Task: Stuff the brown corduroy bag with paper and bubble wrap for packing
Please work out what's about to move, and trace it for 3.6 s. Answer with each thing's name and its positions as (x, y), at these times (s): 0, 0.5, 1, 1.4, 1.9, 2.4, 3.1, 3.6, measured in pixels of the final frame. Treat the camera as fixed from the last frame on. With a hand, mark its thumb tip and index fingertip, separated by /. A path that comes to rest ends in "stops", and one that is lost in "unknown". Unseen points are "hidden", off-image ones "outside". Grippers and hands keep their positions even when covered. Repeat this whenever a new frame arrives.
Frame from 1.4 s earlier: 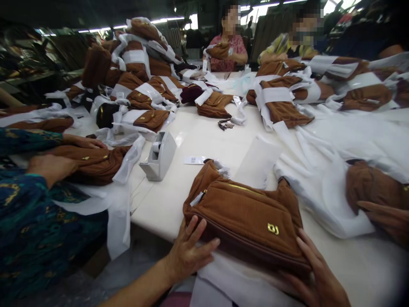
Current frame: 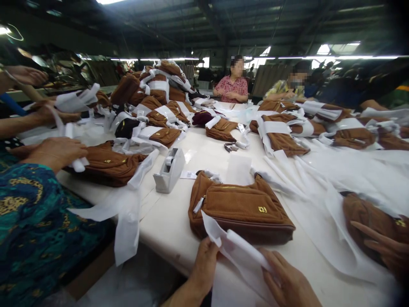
brown corduroy bag: (240, 210) (246, 208) (239, 212) (229, 211) (232, 212) (235, 214) (239, 198) (235, 193)
white rectangular paper sheet: (238, 171) (238, 171) (238, 171) (255, 174) (247, 164) stops
left hand: (223, 241)/(229, 245) (207, 212)/(209, 206) (210, 175)/(206, 174) (214, 172)/(212, 170) (212, 169)/(209, 169) (212, 176)/(211, 173) (238, 199)/(234, 200) (237, 201)/(229, 209)

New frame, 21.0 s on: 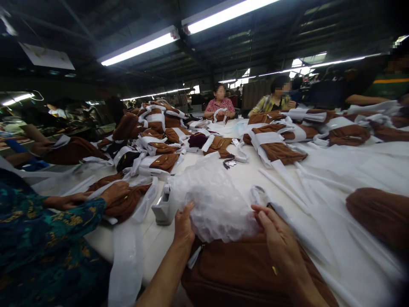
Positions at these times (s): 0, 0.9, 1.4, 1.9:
brown corduroy bag: (249, 271) (249, 271) (249, 271) (247, 254)
bubble wrap sheet: (214, 200) (223, 195) (232, 202) (234, 200)
left hand: (195, 204)/(193, 199) (207, 187)/(214, 189) (215, 180)/(229, 186) (228, 199)/(226, 201)
right hand: (252, 218)/(246, 211) (247, 198)/(236, 191) (240, 194)/(237, 195) (243, 202)/(237, 188)

